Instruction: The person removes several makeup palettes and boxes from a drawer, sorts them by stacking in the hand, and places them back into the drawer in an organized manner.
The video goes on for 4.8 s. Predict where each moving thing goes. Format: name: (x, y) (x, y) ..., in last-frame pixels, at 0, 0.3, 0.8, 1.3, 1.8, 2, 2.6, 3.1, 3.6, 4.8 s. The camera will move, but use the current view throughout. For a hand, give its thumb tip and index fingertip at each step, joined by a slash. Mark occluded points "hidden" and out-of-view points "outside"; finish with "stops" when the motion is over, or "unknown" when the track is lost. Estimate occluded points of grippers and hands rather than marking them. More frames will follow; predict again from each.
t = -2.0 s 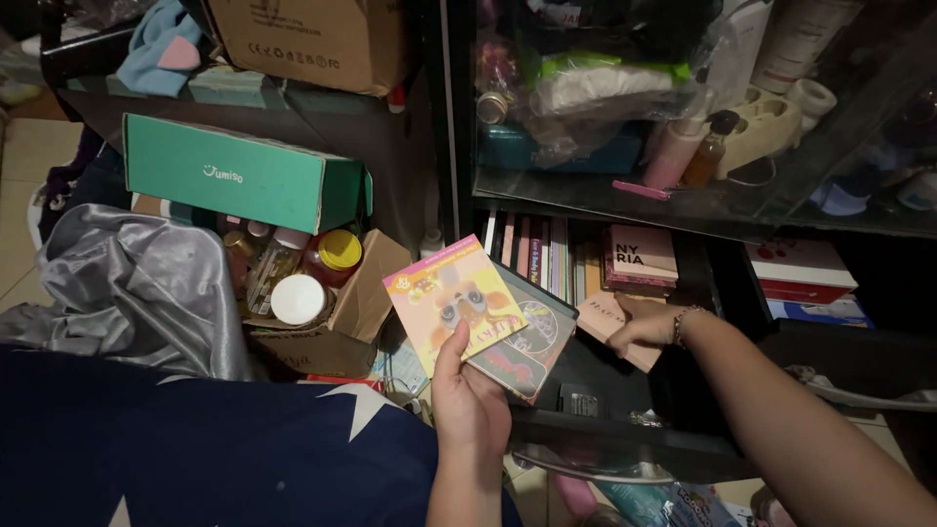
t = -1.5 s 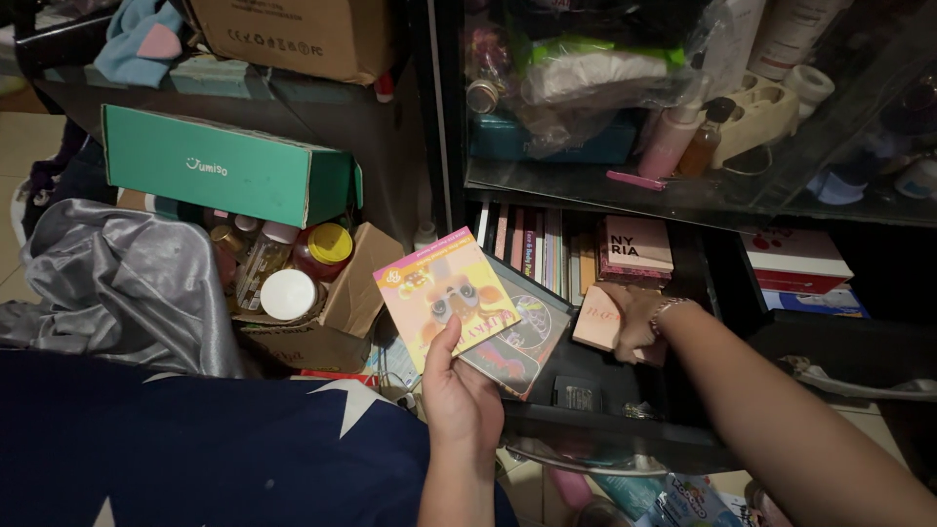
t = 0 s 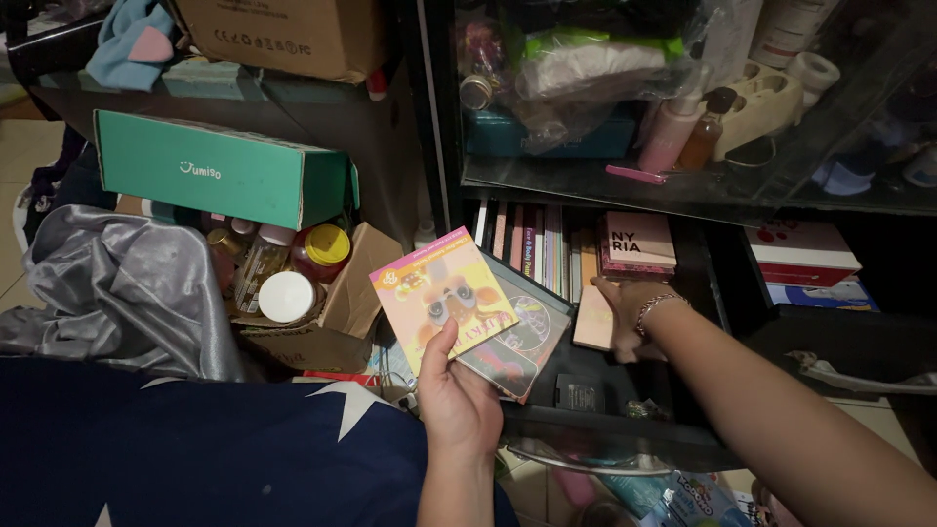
yellow giraffe palette: (444, 299) (443, 299) (442, 299) (443, 298) (443, 299) (445, 299) (445, 301) (446, 302) (449, 301) (412, 302)
peach Cmaadu palette: (602, 318) (606, 331) (615, 313) (620, 369) (607, 371) stops
pink NYRIA palette: (640, 239) (640, 239) (640, 239) (640, 239) (640, 239) (640, 239) (634, 230) (639, 239) (637, 232) (503, 301)
maroon patterned box with black label: (638, 268) (638, 268) (638, 268) (638, 268) hidden hidden hidden hidden hidden (529, 363)
left hand: (451, 324)/(444, 294) (449, 325)/(442, 295) (450, 325)/(439, 295) (451, 323)/(450, 298) (453, 323)/(455, 297) (451, 325)/(454, 297) (453, 324)/(464, 300) stops
right hand: (636, 362)/(590, 276) (639, 370)/(608, 291) (617, 338)/(612, 271) (592, 368)/(614, 360) (624, 281)/(612, 257) (614, 279)/(597, 272) (609, 273)/(604, 253) (607, 279)/(593, 271) (617, 284)/(605, 226) (615, 315)/(569, 273)

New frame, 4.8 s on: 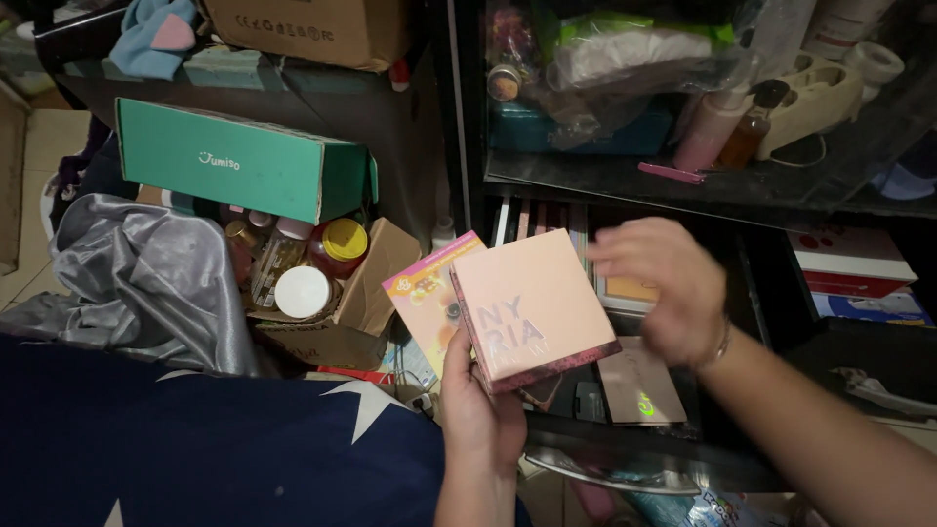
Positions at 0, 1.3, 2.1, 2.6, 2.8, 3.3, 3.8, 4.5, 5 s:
yellow giraffe palette: (432, 300) (463, 306) stops
peach Cmaadu palette: (641, 382) (646, 272) (650, 259) (652, 268) (652, 268) (652, 268) (652, 268) hidden hidden
small black palette: hidden (638, 377) (638, 377) (622, 382) (620, 365) (644, 249) (650, 255) (649, 247) (642, 243)
left hand: (468, 321)/(484, 297) (471, 320)/(473, 295) (469, 316)/(479, 295) (467, 320)/(462, 291) stops
right hand: (652, 321)/(600, 275) (602, 302)/(632, 271) (655, 266)/(661, 266) (599, 388)/(634, 358) (608, 355)/(657, 354) (633, 260)/(657, 248) (651, 295)/(662, 266) (632, 292)/(617, 262) (645, 296)/(614, 249)

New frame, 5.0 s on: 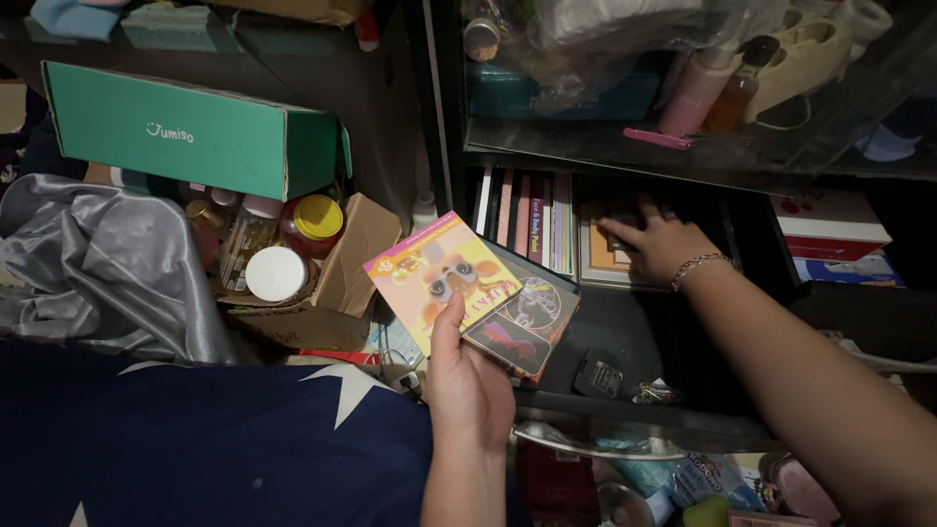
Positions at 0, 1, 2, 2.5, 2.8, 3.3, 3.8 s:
yellow giraffe palette: (442, 281) (444, 281) (447, 282) (448, 281) (447, 280) (447, 279) (399, 289)
peach Cmaadu palette: hidden hidden hidden hidden hidden (633, 267) (478, 281)
small black palette: (630, 214) (630, 218) (647, 213) (647, 217) (650, 211) (627, 227) (631, 243)
left hand: (455, 298)/(452, 271) (457, 294)/(460, 268) (459, 296)/(460, 264) (459, 296)/(462, 264) (458, 297)/(459, 265) (458, 295)/(474, 266) (432, 312)/(479, 271)
right hand: (632, 267)/(600, 221) (619, 260)/(603, 221) (627, 271)/(629, 219) (614, 265)/(604, 250) (640, 233)/(631, 221) (641, 260)/(630, 236) (519, 371)/(485, 350)

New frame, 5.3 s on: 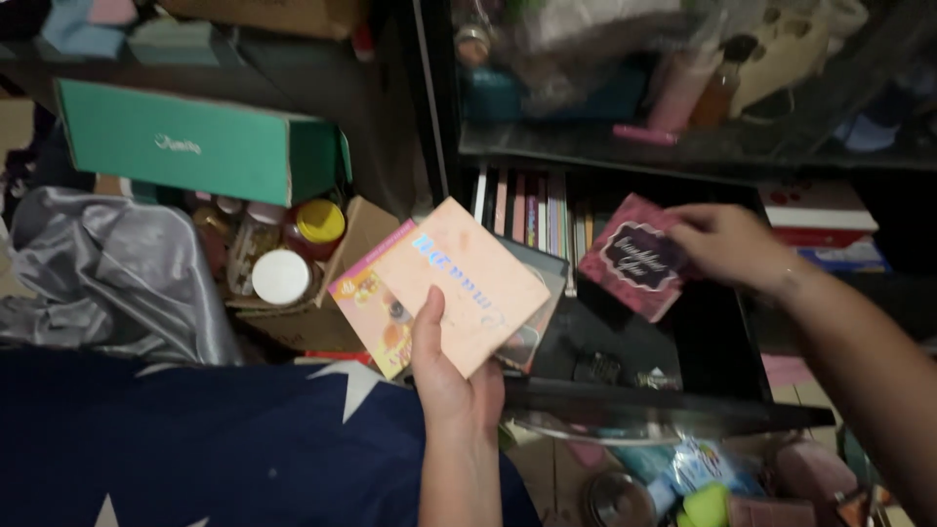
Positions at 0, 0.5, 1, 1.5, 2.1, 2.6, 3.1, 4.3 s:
yellow giraffe palette: (384, 300) (389, 292) (388, 294) (390, 296) (391, 295) (396, 291) (416, 283) (417, 291)
dark gray illustrated palette: (536, 300) (540, 289) (542, 291) (542, 296) (543, 297) (548, 310) hidden (513, 296)
peach Cmaadu palette: (466, 287) (470, 282) (472, 284) (472, 284) (474, 283) (485, 285) (517, 289) (635, 204)
maroon patterned box with black label: (638, 258) (607, 225) (629, 213) (630, 217) (628, 219) (632, 211) (648, 212) (648, 212)
left hand: (434, 294)/(442, 262) (439, 287)/(444, 260) (439, 287)/(442, 262) (443, 286)/(452, 264) (448, 286)/(439, 262) (439, 285)/(440, 256) (441, 285)/(482, 262) (431, 285)/(453, 259)
right hand: (671, 229)/(662, 219) (592, 258)/(581, 208) (622, 251)/(586, 228) (640, 240)/(598, 209) (621, 267)/(611, 193) (608, 245)/(588, 208) (506, 261)/(495, 239) (649, 232)/(624, 214)

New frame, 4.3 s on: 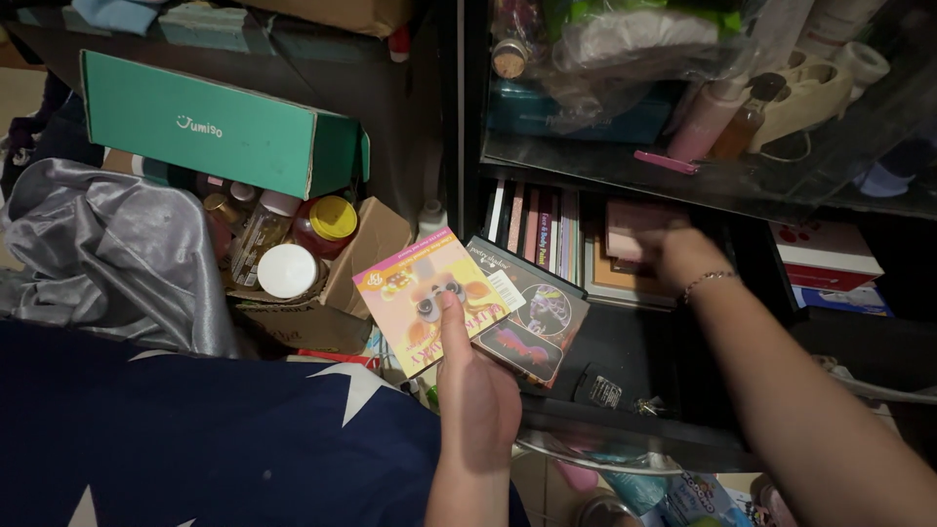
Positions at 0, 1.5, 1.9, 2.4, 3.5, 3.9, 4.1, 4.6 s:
peach Cmaadu palette: (644, 231) (643, 227) (659, 234) (653, 233) (622, 240) (607, 244) (604, 249) (613, 239)
left hand: (445, 297)/(467, 271) (446, 295)/(448, 268) stops
right hand: (656, 261)/(632, 240) (613, 268)/(638, 221) (605, 267)/(603, 248) (616, 272)/(611, 249) (627, 232)/(617, 213) (614, 239)/(612, 212) (602, 252)/(615, 219) (616, 236)/(630, 208)

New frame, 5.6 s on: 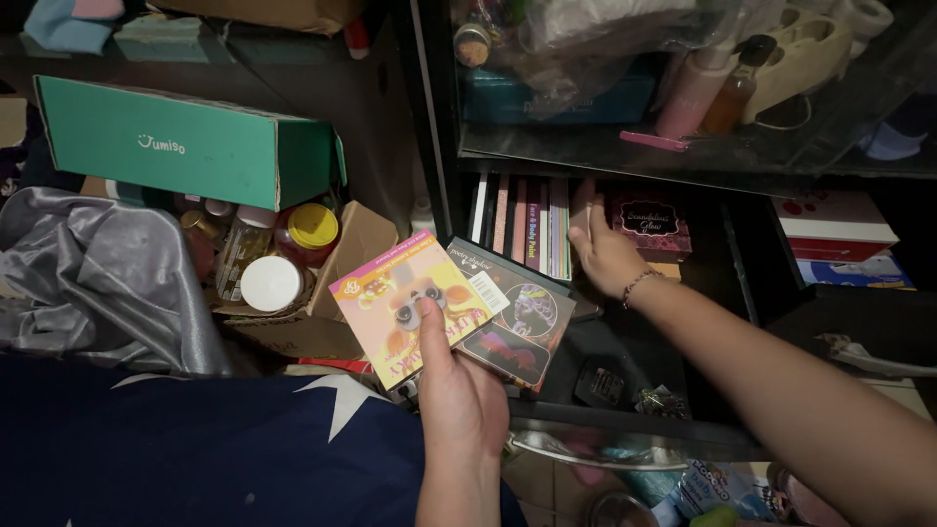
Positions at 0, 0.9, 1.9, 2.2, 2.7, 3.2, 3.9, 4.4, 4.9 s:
yellow giraffe palette: (410, 309) (411, 308) (414, 310) (410, 306) (420, 299) (428, 294) (436, 302) (443, 290) (451, 286)
dark gray illustrated palette: (514, 315) (513, 316) (517, 313) (513, 315) (523, 310) (530, 297) (518, 310) (530, 289) (538, 279)
small black palette: hidden (592, 250) (585, 266) (585, 262) hidden hidden (602, 230) (602, 230) hidden
left hand: (422, 304)/(425, 272) (424, 306)/(432, 272) (427, 301)/(453, 273) (425, 302)/(435, 267) (433, 303)/(443, 270) (434, 300)/(449, 265) (447, 302)/(450, 272) (461, 296)/(455, 271) (464, 296)/(453, 266)
right hand: (572, 228)/(595, 200) (574, 260)/(591, 218) (577, 251)/(581, 229) (576, 261)/(589, 213) (536, 260)/(518, 269) (535, 259)/(523, 259) (522, 373)/(494, 247) (514, 350)/(498, 240) (537, 341)/(521, 209)

